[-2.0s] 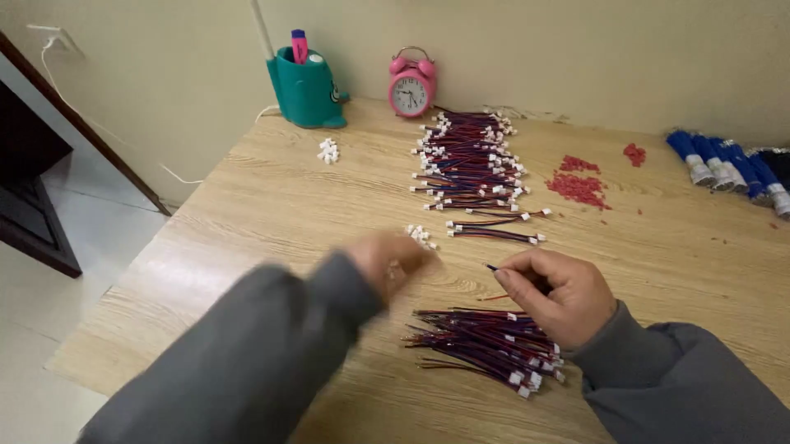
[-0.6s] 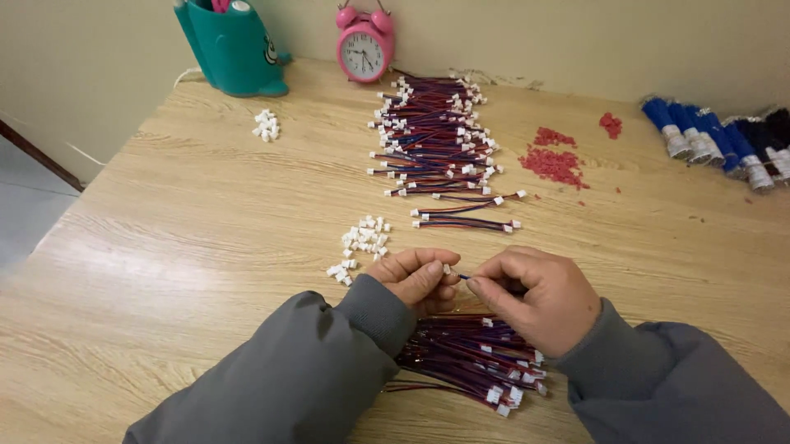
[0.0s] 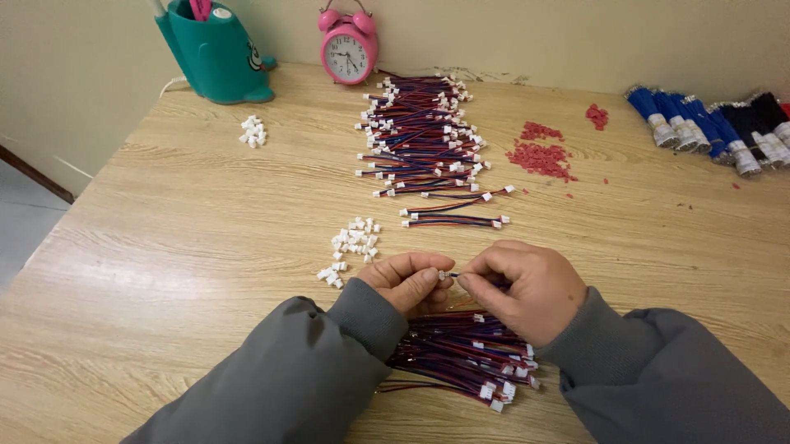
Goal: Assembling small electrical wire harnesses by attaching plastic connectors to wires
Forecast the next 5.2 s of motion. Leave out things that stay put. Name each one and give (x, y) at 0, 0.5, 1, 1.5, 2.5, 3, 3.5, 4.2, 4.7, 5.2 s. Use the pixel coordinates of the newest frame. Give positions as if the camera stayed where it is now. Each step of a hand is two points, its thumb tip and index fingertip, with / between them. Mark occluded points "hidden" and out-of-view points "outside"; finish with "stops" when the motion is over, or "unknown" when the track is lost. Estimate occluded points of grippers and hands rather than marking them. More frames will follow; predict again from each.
red and blue wire pair: (464, 279) (459, 282) (453, 277) (448, 269) (454, 270) (454, 276) (452, 277) (458, 236) (450, 234) (450, 234)
white plastic connector: (442, 275) (446, 280) (445, 277) (435, 266) (436, 268) (439, 273) (440, 274) (417, 239) (410, 236) (403, 233)
left hand: (433, 271)/(445, 265) (439, 275)/(449, 267) (439, 274)/(449, 264) (428, 262)/(437, 259) (427, 267)/(437, 263) (431, 269)/(440, 266) (434, 269)/(441, 268) (415, 253)/(416, 236) (428, 259)/(435, 235) (430, 266)/(441, 245)
right hand: (466, 278)/(468, 283) (461, 279)/(468, 287) (461, 273)/(458, 281) (455, 276)/(448, 274) (457, 272)/(464, 276) (455, 277)/(464, 282) (449, 277)/(463, 283) (471, 302)/(473, 293) (463, 304)/(472, 303) (466, 299)/(472, 291)

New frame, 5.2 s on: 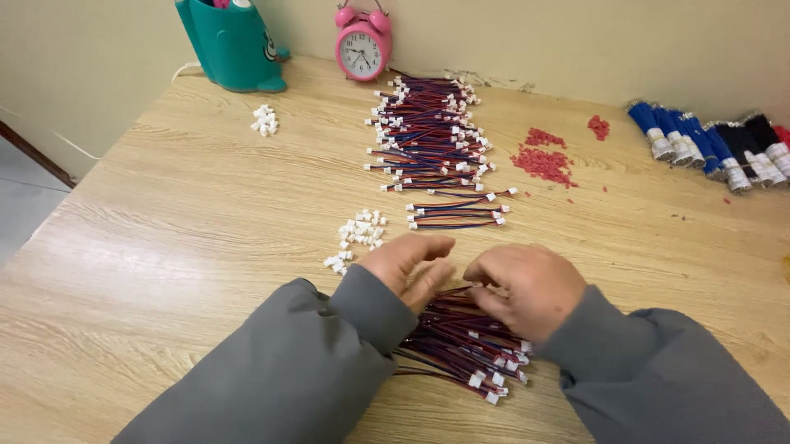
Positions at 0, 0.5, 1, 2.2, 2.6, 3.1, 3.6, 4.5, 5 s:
red and blue wire pair: (459, 290) (467, 283) (473, 252) (482, 259) (476, 262) (493, 236) (486, 235) (459, 245) (455, 242)
left hand: (438, 257)/(449, 239) (453, 278)/(459, 283) (427, 246)/(434, 216) (456, 252)/(457, 243) (473, 265)/(477, 262) (445, 244)/(454, 251) (431, 237)/(433, 243) (438, 241)/(439, 234) (438, 237)/(443, 240)
right hand: (470, 293)/(475, 285) (468, 283)/(468, 285) (506, 252)/(505, 252) (515, 252)/(519, 240) (487, 266)/(484, 244) (534, 235)/(544, 208) (544, 226)/(550, 200) (469, 246)/(469, 255) (466, 244)/(466, 256)

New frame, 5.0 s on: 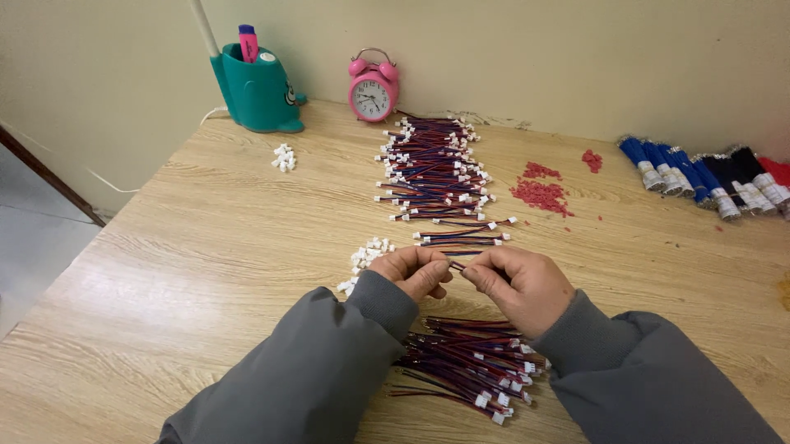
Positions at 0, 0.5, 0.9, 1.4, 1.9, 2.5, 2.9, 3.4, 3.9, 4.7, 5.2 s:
red and blue wire pair: (459, 266) (455, 267) (457, 260) (454, 270) (464, 285) (471, 288) (475, 290) (466, 280) stops
white plastic connector: hidden hidden hidden hidden hidden hidden (435, 259) (447, 276) (450, 280) stops
left hand: (443, 262)/(448, 264) (441, 261)/(448, 266) (436, 255)/(441, 259) (433, 262)/(437, 260) (369, 259)/(369, 248) (396, 250)/(389, 245) (428, 266)/(429, 252) (441, 278)/(444, 267) (445, 280)/(449, 271) stops
right hand: (469, 268)/(469, 279) (465, 269)/(460, 274) (466, 258)/(464, 247) (460, 273)/(459, 273) (456, 283)/(456, 283) (468, 287)/(466, 288) (470, 286)/(467, 289) (472, 280)/(471, 283) (470, 286)/(471, 288) stops

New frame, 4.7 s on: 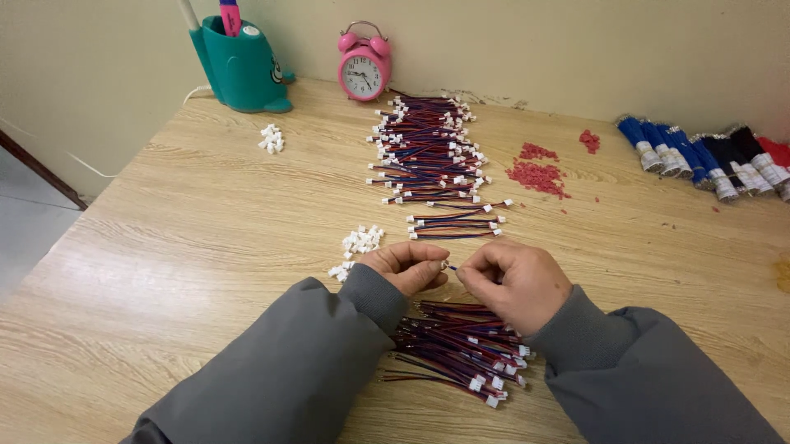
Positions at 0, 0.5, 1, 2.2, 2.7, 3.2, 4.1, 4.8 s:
red and blue wire pair: (458, 270) (459, 270) (459, 272) (465, 262) (450, 261) (455, 260) (454, 253) hidden
left hand: (438, 267)/(441, 257) (436, 266)/(441, 258) (439, 269)/(444, 259) (433, 262)/(437, 253) (433, 260)/(437, 252) (433, 261)/(439, 255) (433, 255)/(434, 248) (436, 264)/(439, 233)
right hand: (463, 273)/(466, 276) (465, 271)/(467, 276) (464, 275)/(469, 278) (457, 262)/(452, 260) (447, 278)/(443, 281) (457, 264)/(463, 271) (459, 255)/(464, 255) (503, 292)/(508, 285)

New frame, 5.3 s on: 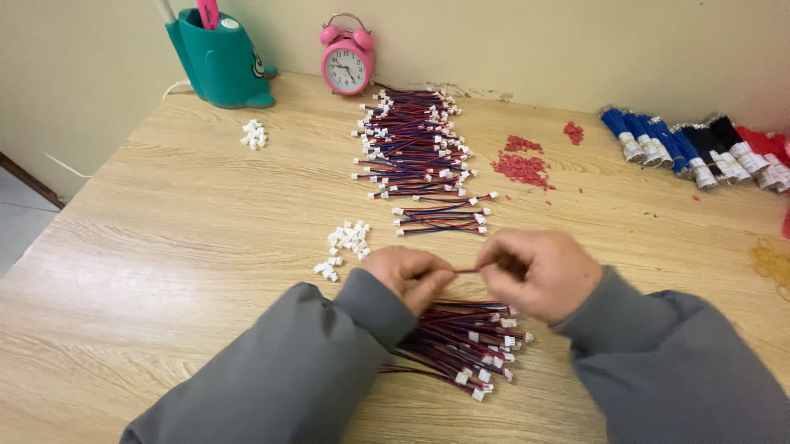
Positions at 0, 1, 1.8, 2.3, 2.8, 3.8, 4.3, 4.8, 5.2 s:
red and blue wire pair: (465, 270) (442, 259) (461, 259) (453, 265) (448, 269) (443, 271) stops
left hand: (447, 273)/(453, 270) (429, 260)/(429, 260) (360, 205)/(362, 196) (372, 232)/(365, 223) (396, 252)/(398, 240) (425, 273)/(425, 266) (424, 269)/(426, 265) (419, 263)/(426, 260) (418, 265)/(427, 260)
right hand: (489, 271)/(480, 266) (452, 258)/(449, 262) (452, 255)/(451, 255) (450, 259)/(446, 260) (447, 263)/(445, 267) (447, 273)/(447, 274) (446, 268)/(445, 270) stops

